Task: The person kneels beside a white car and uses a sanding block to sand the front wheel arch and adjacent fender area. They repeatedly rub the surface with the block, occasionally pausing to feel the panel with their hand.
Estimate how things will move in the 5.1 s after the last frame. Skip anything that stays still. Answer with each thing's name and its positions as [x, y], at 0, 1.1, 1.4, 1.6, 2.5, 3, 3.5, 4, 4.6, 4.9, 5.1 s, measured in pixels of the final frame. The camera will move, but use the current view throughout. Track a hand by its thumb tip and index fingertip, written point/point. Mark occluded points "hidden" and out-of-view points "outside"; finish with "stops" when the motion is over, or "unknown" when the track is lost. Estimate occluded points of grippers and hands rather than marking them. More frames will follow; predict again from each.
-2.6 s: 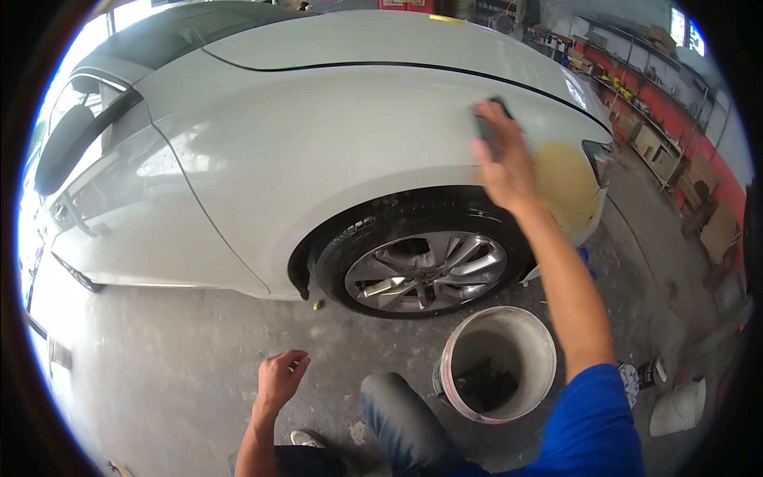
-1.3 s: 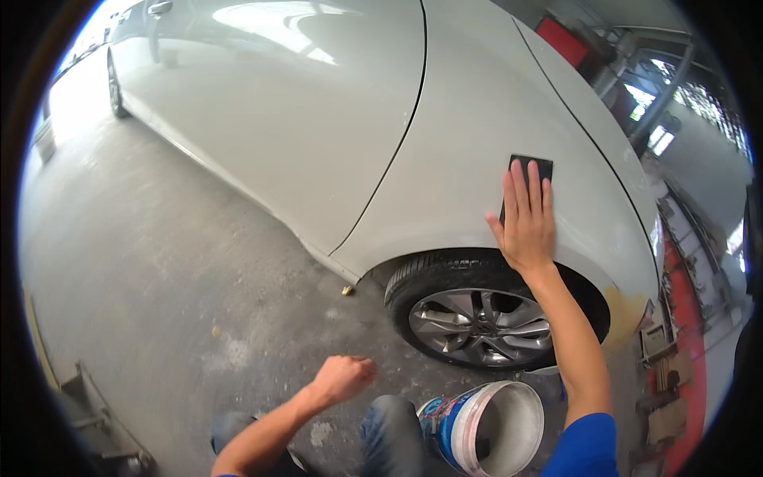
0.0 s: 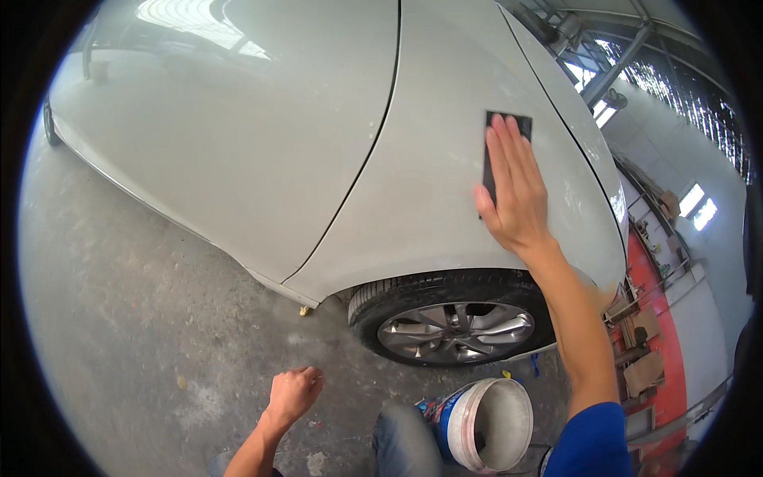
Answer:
black folded sandpaper: [507, 155] [476, 197] [462, 115] [450, 217] [383, 263] [389, 259] [534, 373] [528, 381] [520, 390] [516, 394] [579, 285]
left hand: [325, 380]/[323, 377] [319, 380]/[316, 377] [321, 377]/[318, 373] [309, 376]/[306, 372] [320, 392]/[316, 387] [307, 388]/[304, 383] [347, 348]/[350, 335] [531, 164]/[535, 113] [489, 189]/[498, 140] [472, 219]/[477, 171] [464, 225]/[465, 179]
right hand: [465, 172]/[489, 117] [417, 223]/[456, 160] [385, 173]/[425, 106] [421, 256]/[424, 205] [393, 284]/[368, 266] [393, 283]/[372, 265] [538, 385]/[539, 364] [449, 425]/[443, 419] [462, 417]/[453, 417] [521, 386]/[511, 380] [590, 287]/[574, 276]

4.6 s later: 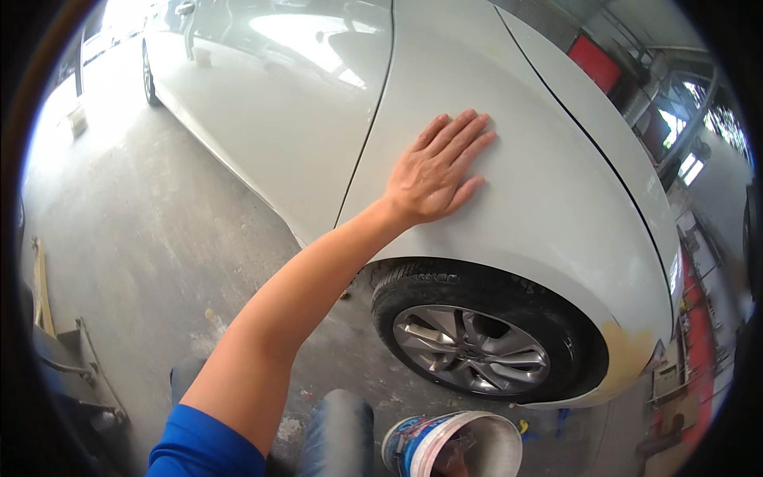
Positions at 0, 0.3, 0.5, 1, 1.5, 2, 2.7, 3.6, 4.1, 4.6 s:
black folded sandpaper: [511, 431] [507, 435] [592, 316] [511, 247] [421, 147] [402, 223] [375, 263] [376, 248] [381, 257] [370, 275]
left hand: [479, 179]/[488, 131] [464, 210]/[472, 162] [459, 217]/[462, 170] [366, 273]/[349, 242] [313, 316]/[310, 294] [285, 329]/[286, 315] [295, 339]/[295, 332] [293, 333]/[293, 326] [288, 331]/[289, 325] [283, 331]/[282, 324]
right hand: [451, 446]/[443, 443] [515, 427]/[508, 419] [603, 321]/[588, 306] [503, 252]/[500, 227] [429, 192]/[404, 131] [426, 244]/[388, 197] [393, 271]/[368, 240] [394, 256]/[366, 226] [391, 273]/[372, 247] [381, 287]/[367, 264]

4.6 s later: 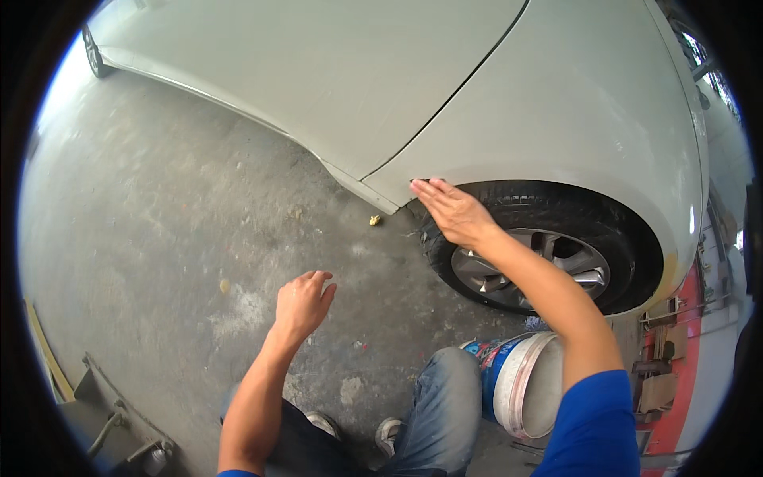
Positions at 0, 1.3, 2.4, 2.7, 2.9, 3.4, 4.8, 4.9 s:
black folded sandpaper: [428, 198] [360, 255] [378, 269] [371, 266] [372, 268] [366, 289] [388, 281] [385, 277]
left hand: [330, 288]/[325, 279] [363, 272]/[358, 263] [365, 262]/[366, 266] [368, 270]/[360, 266] [356, 258]/[354, 259] [363, 296]/[365, 273] [371, 273]/[366, 261] [368, 273]/[361, 261]
right hand: [443, 211]/[423, 186] [378, 261]/[371, 256] [408, 256]/[392, 253] [397, 254]/[396, 245] [395, 257]/[396, 257] [378, 295]/[377, 269] [377, 294]/[379, 269] [384, 291]/[380, 274]

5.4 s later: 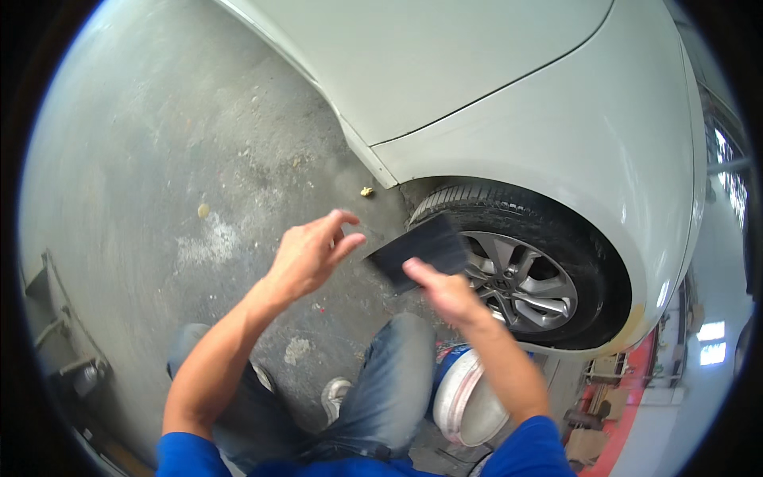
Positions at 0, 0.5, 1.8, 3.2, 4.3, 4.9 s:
black folded sandpaper: [418, 253] [448, 202] [438, 194] [412, 164] [424, 163] [410, 166]
left hand: [357, 237]/[349, 224] [373, 270]/[368, 260] [347, 255]/[343, 245] [290, 275]/[286, 265] [291, 268]/[289, 260] [286, 272]/[284, 264]
right hand: [415, 256]/[410, 244] [452, 199]/[431, 175] [440, 191]/[422, 171] [419, 163]/[398, 144] [428, 159]/[407, 141] [418, 160]/[399, 141]

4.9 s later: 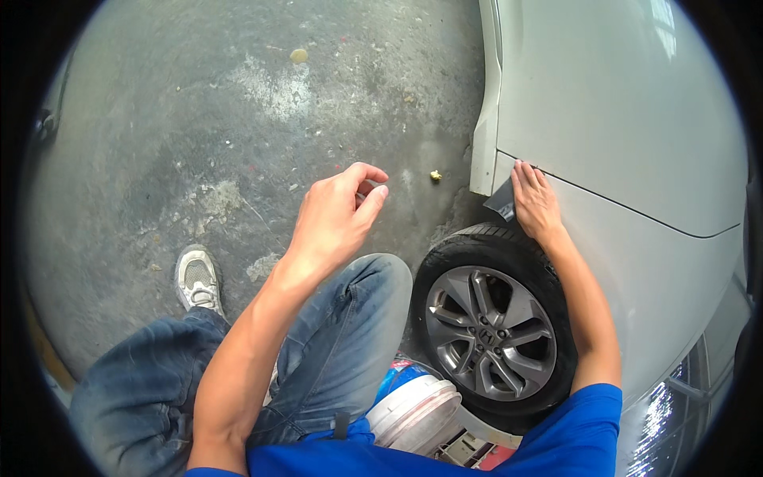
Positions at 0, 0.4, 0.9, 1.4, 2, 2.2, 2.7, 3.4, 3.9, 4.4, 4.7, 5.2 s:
black folded sandpaper: [509, 194] [492, 185] [546, 219] [630, 249] [515, 212] [519, 214] [514, 204] [500, 189] [504, 203] [503, 199] [497, 217] [496, 192]
left hand: [383, 190]/[378, 180] [378, 189]/[375, 179] [407, 190]/[404, 182] [434, 174]/[432, 170] [349, 163]/[348, 158] [351, 168]/[351, 164] [372, 173]/[370, 168] [350, 176]/[348, 171] [349, 171]/[347, 168] [353, 170]/[352, 164] [360, 168]/[358, 161] [343, 168]/[340, 163]
right hand: [520, 196]/[518, 170] [501, 187]/[499, 163] [558, 227]/[551, 191] [633, 257]/[625, 219] [525, 214]/[522, 184] [525, 216]/[522, 186] [526, 208]/[522, 176] [502, 190]/[499, 163] [502, 204]/[499, 178] [500, 207]/[498, 179] [503, 221]/[499, 193] [505, 195]/[499, 167]

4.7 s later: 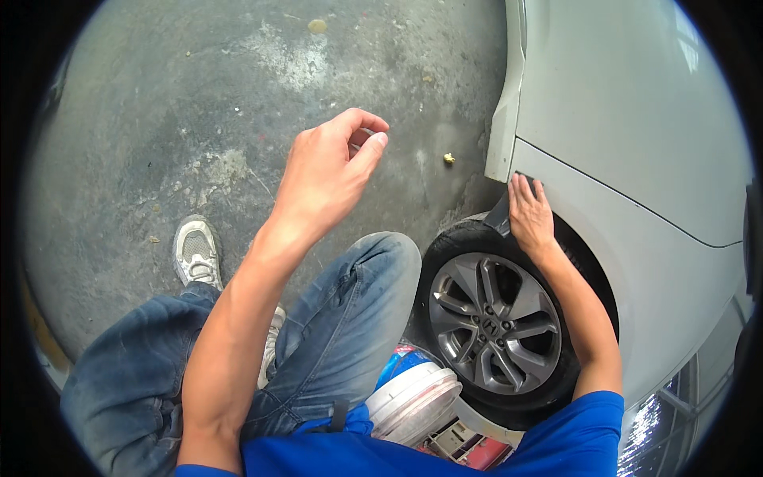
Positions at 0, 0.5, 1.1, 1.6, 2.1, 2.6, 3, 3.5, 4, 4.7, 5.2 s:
black folded sandpaper: [510, 206] [511, 181] [512, 178] [507, 178] [509, 174] [519, 188] [517, 185] [512, 184] [510, 241] [513, 213] [509, 214]
left hand: [382, 139]/[378, 132] [363, 137]/[360, 133] unknown
right hand: [516, 210]/[514, 182] [521, 184]/[516, 156] [515, 179]/[516, 151] [513, 179]/[515, 152] [519, 178]/[520, 148] [522, 186]/[519, 160] [521, 184]/[516, 158] [518, 181]/[514, 155] [517, 240]/[511, 214] [517, 218]/[513, 191] [515, 217]/[510, 188]

